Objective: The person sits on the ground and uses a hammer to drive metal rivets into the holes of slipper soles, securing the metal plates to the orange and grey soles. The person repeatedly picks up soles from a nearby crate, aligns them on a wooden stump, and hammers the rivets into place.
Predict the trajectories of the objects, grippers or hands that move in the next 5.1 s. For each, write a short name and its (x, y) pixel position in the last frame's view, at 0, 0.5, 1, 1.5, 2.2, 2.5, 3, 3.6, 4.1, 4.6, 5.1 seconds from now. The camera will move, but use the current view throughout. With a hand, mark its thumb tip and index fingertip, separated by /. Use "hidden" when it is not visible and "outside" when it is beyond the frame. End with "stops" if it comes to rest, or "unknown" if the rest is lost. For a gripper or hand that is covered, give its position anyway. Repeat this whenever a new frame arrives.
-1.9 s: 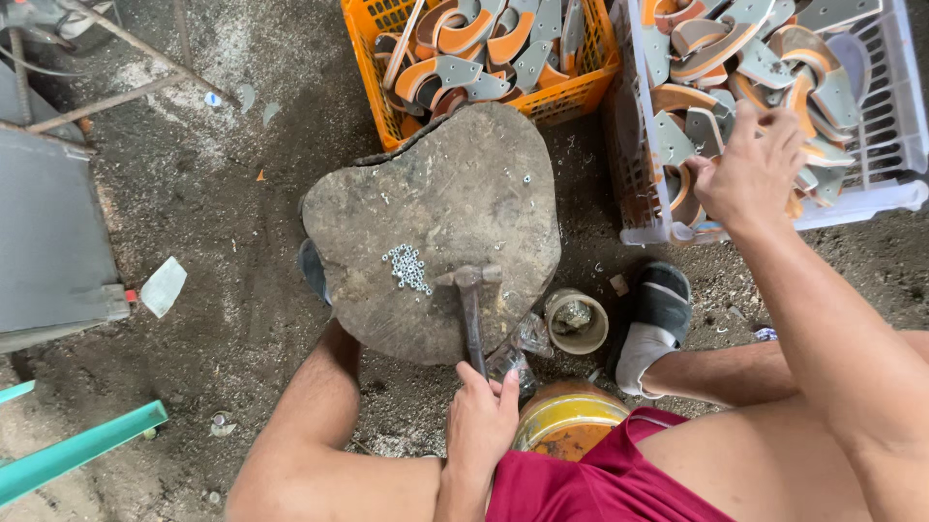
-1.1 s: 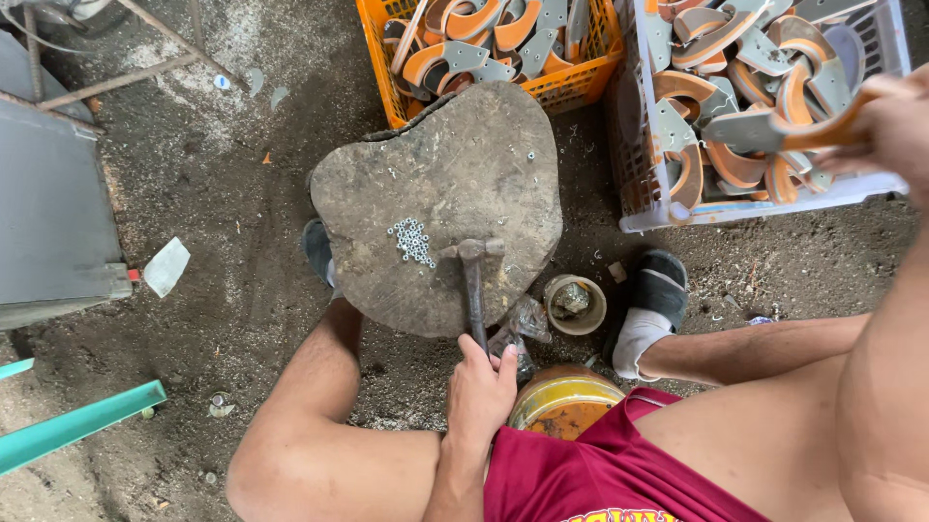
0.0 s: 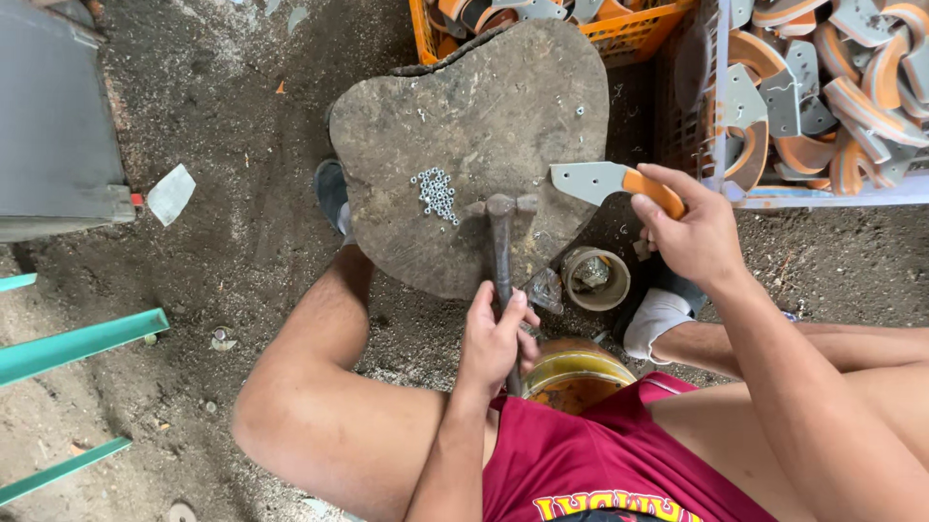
metal hammer: (501, 254) (542, 223) (551, 224) (553, 220) (551, 222) (567, 209) (577, 203) (567, 207) (551, 205) (541, 221) (559, 178)
curved orange sole piece with grey metal plate: (627, 180) (617, 171) (606, 171) (602, 166) (616, 168) (619, 166) (618, 158) (618, 166) (623, 169) stops
small silver washer: (579, 110) (579, 110) (582, 114) (589, 170) (585, 176) hidden hidden hidden hidden hidden hidden
left hand: (519, 294)/(516, 306) (541, 268)/(521, 228) (548, 274)/(526, 230) (549, 273)/(525, 229) (548, 271)/(525, 230) (561, 265)/(538, 221) (571, 259)/(553, 246) (569, 263)/(553, 253) (553, 264)/(534, 269) (542, 264)/(521, 270) (548, 271)/(541, 285)
right hand: (634, 205)/(639, 173) (628, 191)/(636, 160) (589, 120)/(587, 107) (606, 184)/(598, 170) (618, 181)/(622, 139) (626, 182)/(621, 149) (634, 181)/(622, 145) (631, 181)/(621, 148) (640, 188)/(626, 152) (647, 189)/(641, 155) (482, 230)/(478, 223)

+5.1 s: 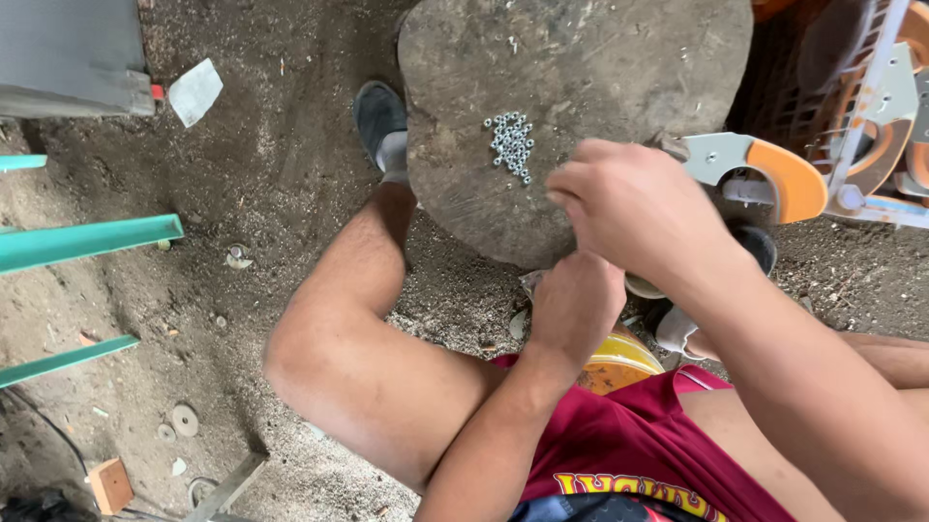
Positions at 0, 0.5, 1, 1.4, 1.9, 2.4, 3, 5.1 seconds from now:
metal hammer: (660, 151) (653, 169) (632, 192) (634, 193) (632, 192) (629, 195) (637, 194) (616, 213)
curved orange sole piece with grey metal plate: (752, 152) (753, 151) (710, 154) (752, 164) (755, 165) (750, 164) (739, 162) hidden
left hand: (624, 255)/(610, 270) (611, 265)/(603, 276) (623, 247)/(593, 242) (626, 246)/(593, 241) (623, 247)/(592, 246) (624, 247)/(590, 245) (629, 246)/(603, 253) (616, 256)/(592, 262)
right hand: (566, 198)/(561, 190) (529, 195)/(535, 181) (692, 161)/(692, 143) (696, 169)/(688, 151) (683, 174)/(685, 154) (689, 169)/(682, 158) (706, 196)/(718, 143) outside

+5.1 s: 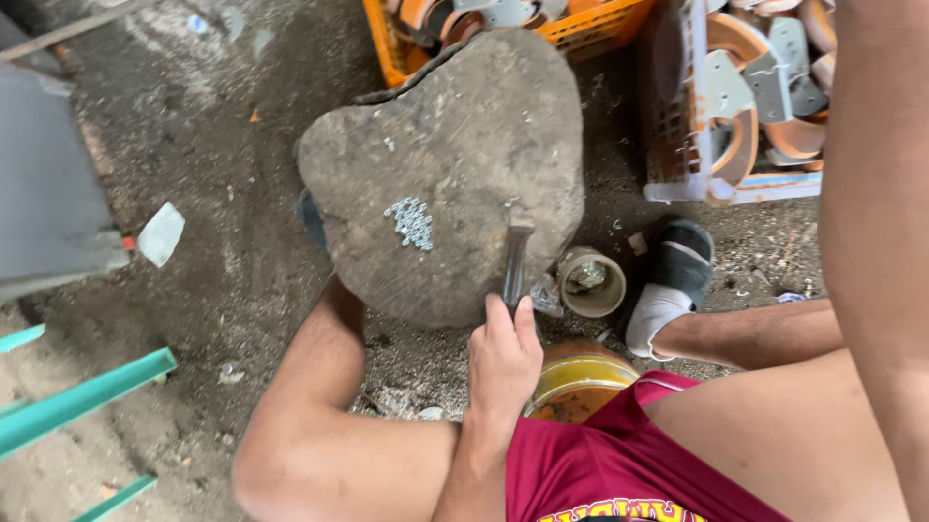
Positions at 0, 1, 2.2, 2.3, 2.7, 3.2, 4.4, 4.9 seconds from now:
metal hammer: (517, 261) (510, 248) (524, 241) (522, 242) (520, 212) (532, 215) (521, 239) (555, 307)
curved orange sole piece with grey metal plate: hidden (649, 157) (582, 192) (589, 190) (581, 192) (585, 186) (583, 188) (603, 190)
left hand: (525, 299)/(512, 307) (521, 291)/(515, 304) (533, 287)/(508, 290) (531, 287)/(508, 291) (530, 289)/(508, 287) (530, 303)/(512, 289) (528, 285)/(504, 288) (564, 371)/(566, 343)
right hand: (725, 21)/outside (646, 186)/(648, 118) (594, 200)/(585, 195) (600, 200)/(592, 197) (500, 282)/(489, 268) (428, 224)/(428, 222) (586, 199)/(582, 171) (604, 199)/(593, 181)

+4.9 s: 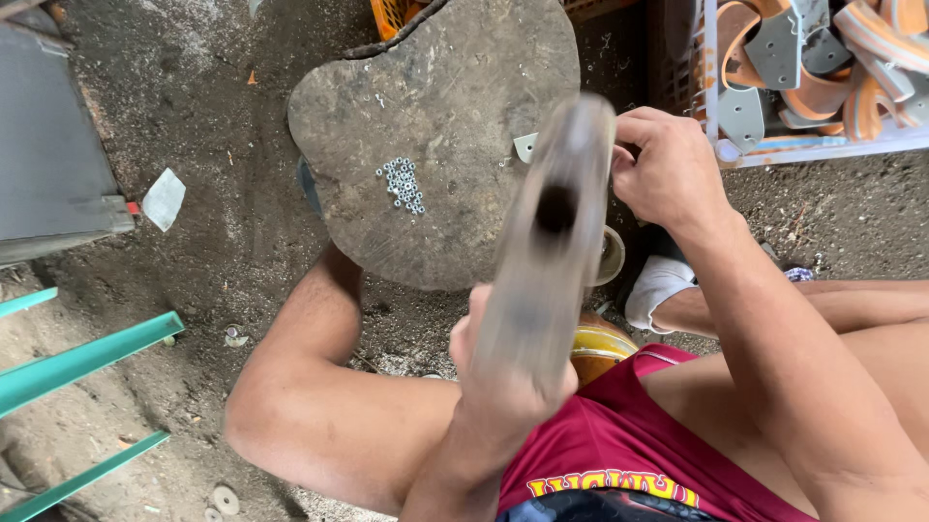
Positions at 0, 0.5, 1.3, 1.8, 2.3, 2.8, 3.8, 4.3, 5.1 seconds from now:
metal hammer: (544, 254) (511, 224) (543, 182) (514, 193) (508, 193) (523, 142) (513, 190) (513, 188) (483, 311)
curved orange sole piece with grey metal plate: (607, 139) (593, 134) (591, 136) (590, 137) (591, 136) (591, 130) (571, 143) (575, 147) (589, 145)
left hand: (551, 319)/(557, 293) (536, 289)/(532, 285) (551, 234)/(530, 235) (520, 242)/(503, 254) (514, 239)/(500, 250) (513, 248)/(503, 242) (520, 236)/(502, 247) (518, 236)/(503, 247) (517, 276)/(510, 259)
right hand: (608, 149)/(596, 129) (606, 146)/(593, 121) (607, 144)/(592, 119) (606, 146)/(588, 120) (607, 146)/(589, 120) (443, 212)/(435, 202) (562, 152)/(560, 135) (557, 155)/(550, 140) (574, 174)/(571, 126)

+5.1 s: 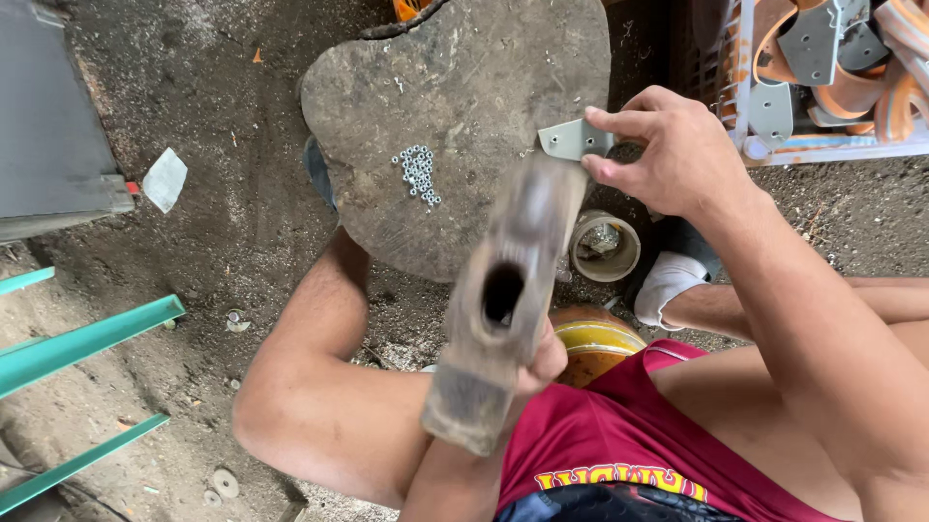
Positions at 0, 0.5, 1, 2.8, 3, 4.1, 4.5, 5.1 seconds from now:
metal hammer: (504, 304) (461, 271) (453, 302) (525, 224) (526, 232) (533, 224) (517, 222) (530, 203)
curved orange sole piece with grey metal plate: hidden hidden hidden hidden hidden (768, 33) (625, 150) (607, 147)
left hand: (542, 269)/(532, 251) (534, 273)/(529, 279) (532, 279)/(527, 275) (530, 266)/(520, 274) (535, 269)/(525, 281) (539, 266)/(531, 279) (529, 266)/(522, 282) (533, 248)/(517, 254)
right hand: (595, 165)/(594, 114) (592, 167)/(595, 119) (591, 167)/(595, 121) outside outside (696, 106)/(697, 84) (643, 208)/(645, 177) (619, 183)/(642, 171)

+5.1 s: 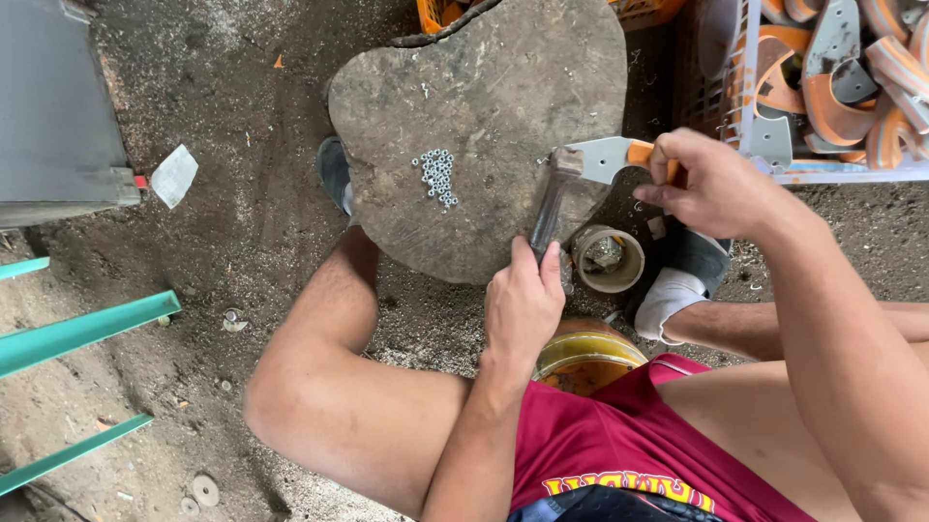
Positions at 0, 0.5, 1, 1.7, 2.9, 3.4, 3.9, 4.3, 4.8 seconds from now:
metal hammer: (550, 203) (577, 161) (568, 177) (556, 198) (571, 266) (593, 250) (545, 207) (538, 198) (557, 171)
left hand: (553, 246)/(534, 253) (564, 252)/(540, 247) (565, 254)/(548, 263) (562, 245)/(535, 250) (597, 255)/(572, 252) (595, 258)/(571, 248) (554, 252)/(540, 258) (542, 244)/(525, 253) (547, 267)/(546, 278)
right hand: (638, 187)/(662, 176) (476, 197)/(473, 190) (485, 198)/(490, 185) (625, 169)/(612, 154) (646, 166)/(636, 129) (652, 161)/(637, 125) (647, 166)/(636, 129) (650, 166)/(628, 126) (472, 211)/(468, 206)

